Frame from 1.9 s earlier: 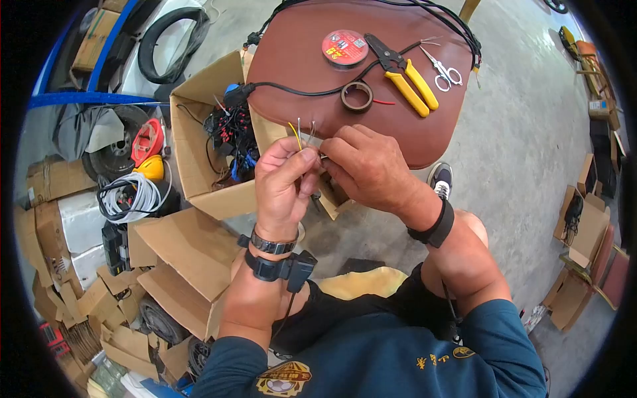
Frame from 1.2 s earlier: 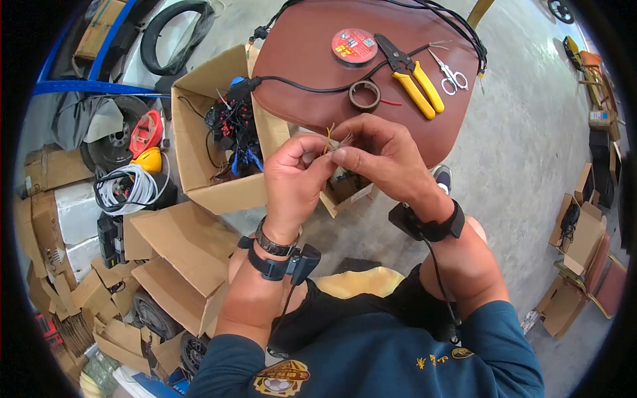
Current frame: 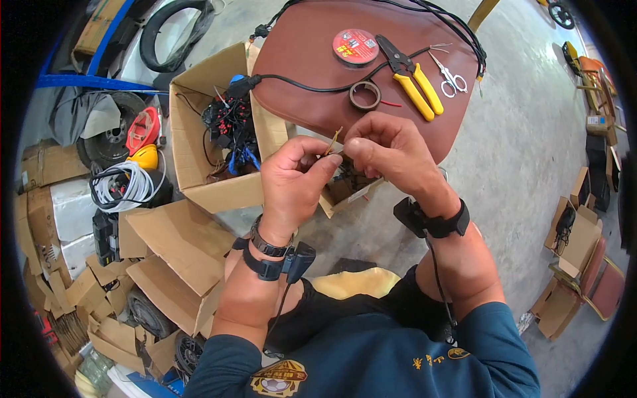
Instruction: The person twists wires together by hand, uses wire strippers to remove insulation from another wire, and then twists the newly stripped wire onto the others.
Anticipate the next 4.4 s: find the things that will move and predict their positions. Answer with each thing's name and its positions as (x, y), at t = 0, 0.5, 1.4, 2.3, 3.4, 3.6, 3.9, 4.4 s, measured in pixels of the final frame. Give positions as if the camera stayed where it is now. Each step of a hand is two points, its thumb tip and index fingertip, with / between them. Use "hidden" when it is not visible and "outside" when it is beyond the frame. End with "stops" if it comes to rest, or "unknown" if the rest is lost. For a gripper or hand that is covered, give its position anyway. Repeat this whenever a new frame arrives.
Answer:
short black cable with exposed colored wires: (324, 155) (330, 156) (330, 158) (331, 164) (338, 144) (336, 140) (338, 139) (316, 128)
left hand: (336, 160)/(331, 150) (336, 162)/(333, 153) (336, 165)/(330, 155) (340, 171)/(334, 160) (323, 154)/(320, 143) (331, 158)/(325, 147) (344, 161)/(338, 148) (314, 142)/(320, 143)
right hand: (350, 142)/(349, 145) (355, 156)/(350, 150) (356, 154)/(360, 171) (341, 168)/(349, 176) (354, 146)/(355, 149) (355, 140)/(356, 144) (348, 147)/(354, 144) (410, 101)/(415, 78)

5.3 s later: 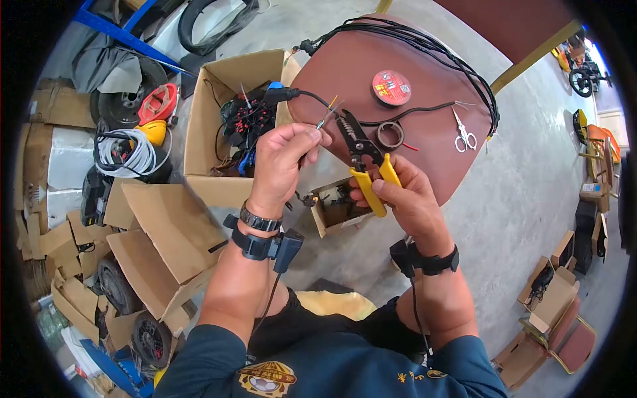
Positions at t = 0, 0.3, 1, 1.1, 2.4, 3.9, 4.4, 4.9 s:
short black cable with exposed colored wires: (318, 127) (320, 128) (330, 141) (330, 143) (328, 164) (322, 164) stops
yellow-handled wire strippers: (368, 161) (363, 166) (365, 168) (365, 168) (354, 174) stops
left hand: (312, 133)/(317, 140) (316, 136)/(321, 137) (330, 150)/(334, 154) (330, 152)/(333, 153) (328, 173)/(330, 176) (322, 171)/(322, 175) stops
right hand: (376, 183)/(367, 164) (374, 187)/(370, 176) (378, 188)/(373, 175) (379, 188)/(374, 175) (370, 187)/(367, 178) (365, 186)/(362, 187) (361, 186)/(359, 186) (355, 191)/(352, 187)

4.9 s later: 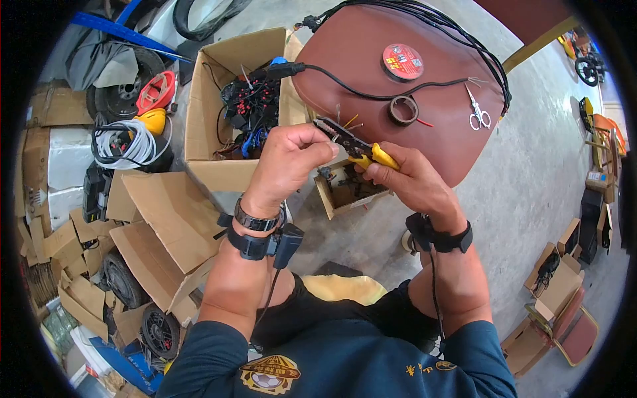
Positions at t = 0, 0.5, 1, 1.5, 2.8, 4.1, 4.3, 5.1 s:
short black cable with exposed colored wires: (331, 141) (326, 140) (328, 135) (329, 131) (324, 127) (358, 157) (362, 149) (370, 162)
yellow-handled wire strippers: (362, 152) (361, 148) (362, 149) (359, 150) (354, 148) (379, 114) (386, 113) (385, 122)
left hand: (332, 150)/(334, 152) (342, 142)/(335, 137) (339, 134)/(337, 130) (336, 130)/(336, 130) (327, 130)/(328, 130) (362, 166)/(362, 165) (354, 160)/(355, 158) (366, 177)/(367, 168)
right hand: (369, 169)/(365, 165) (367, 165)/(367, 162) (368, 165)/(366, 161) (364, 166)/(363, 159) (359, 166)/(359, 164) (379, 142)/(373, 119) (384, 138)/(378, 119) (388, 147)/(380, 131)

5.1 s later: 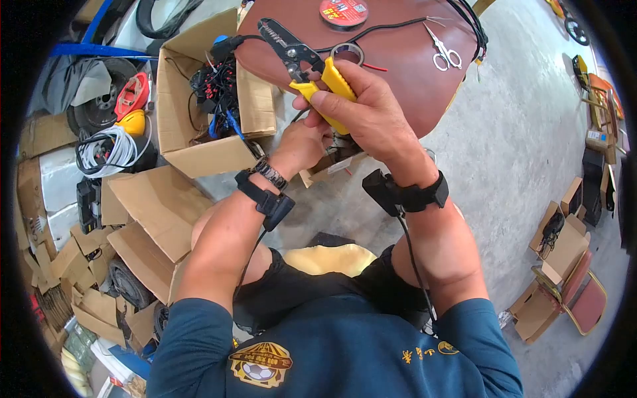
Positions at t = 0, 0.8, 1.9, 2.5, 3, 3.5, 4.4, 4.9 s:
short black cable with exposed colored wires: (300, 115) (300, 119) (242, 73) (251, 77) (252, 80) stops
yellow-handled wire strippers: (310, 70) (298, 74) (296, 101) (304, 104) (306, 108) (302, 108) stops
left hand: (329, 138)/(331, 128) (308, 129)/(318, 119) (240, 76)/(256, 68) (247, 86)/(256, 69) (249, 90)/(256, 71) (247, 91)/(253, 70) (248, 92)/(256, 74) (247, 91)/(254, 76)
right hand: (315, 95)/(309, 81) (314, 99)/(303, 87) (318, 125)/(313, 117) (327, 124)/(321, 115) (329, 124)/(324, 116) (324, 126)/(320, 121) (323, 128)/(319, 125) (320, 128)/(316, 126)

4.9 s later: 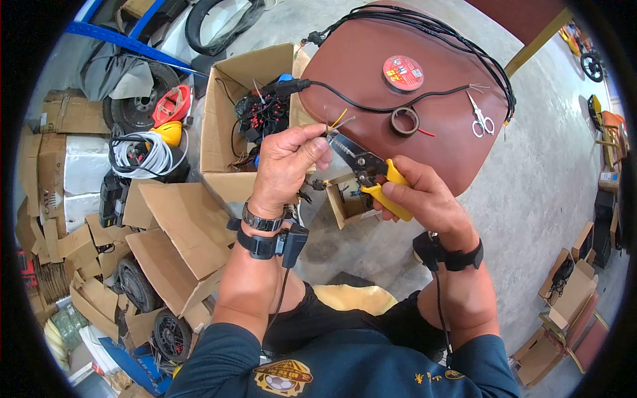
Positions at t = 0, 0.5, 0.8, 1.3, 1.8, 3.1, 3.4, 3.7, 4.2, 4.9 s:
short black cable with exposed colored wires: (324, 134) (317, 131) (317, 134) (318, 136) (318, 136) (315, 128) (330, 138) (366, 161) (378, 180) (374, 174)
yellow-handled wire strippers: (373, 172) (364, 172) (360, 174) (360, 174) (357, 175) (447, 127) stops
left hand: (323, 142)/(329, 128) (321, 138)/(325, 124) (324, 141)/(324, 126) (325, 141)/(324, 127) (325, 141)/(326, 127) (317, 131)/(328, 120) (331, 140)/(343, 132) (365, 169)/(370, 160) (377, 188)/(377, 182) (371, 177)/(371, 174)
right hand: (385, 187)/(380, 184) (376, 187)/(368, 185) (374, 188)/(366, 186) (374, 189)/(366, 186) (371, 188)/(364, 185) (451, 139)/(457, 115) (458, 133)/(466, 106) (412, 156)/(410, 136) (401, 170)/(401, 166) (414, 147)/(403, 152)

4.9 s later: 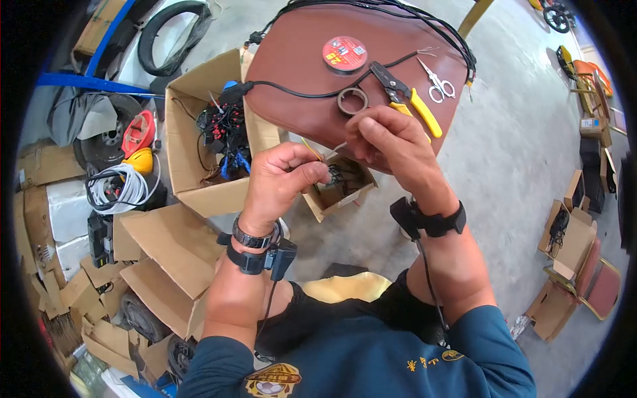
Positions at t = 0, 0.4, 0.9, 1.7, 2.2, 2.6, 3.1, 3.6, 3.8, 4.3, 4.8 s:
short black cable with exposed colored wires: (324, 163) (315, 156) (323, 160) (314, 149) (315, 151) (318, 157) (325, 170) (321, 174) (316, 161) (309, 149) (300, 142)
left hand: (322, 168)/(322, 164) (313, 159)/(312, 159) (321, 164)/(319, 161) (312, 150)/(319, 150) (308, 149)/(318, 159) (308, 156)/(316, 164) (322, 173)/(319, 176) (320, 180)/(318, 180) (316, 165)/(315, 166) (310, 150)/(310, 156) (299, 141)/(306, 149)
right hand: (360, 127)/(350, 134) (337, 152)/(332, 142) (339, 149)/(333, 147) (336, 150)/(334, 142) (337, 147)/(329, 141) (339, 153)/(332, 146) (347, 163)/(338, 160) (345, 165)/(338, 166) (343, 157)/(337, 155) (338, 156)/(335, 147) (335, 155)/(335, 149)

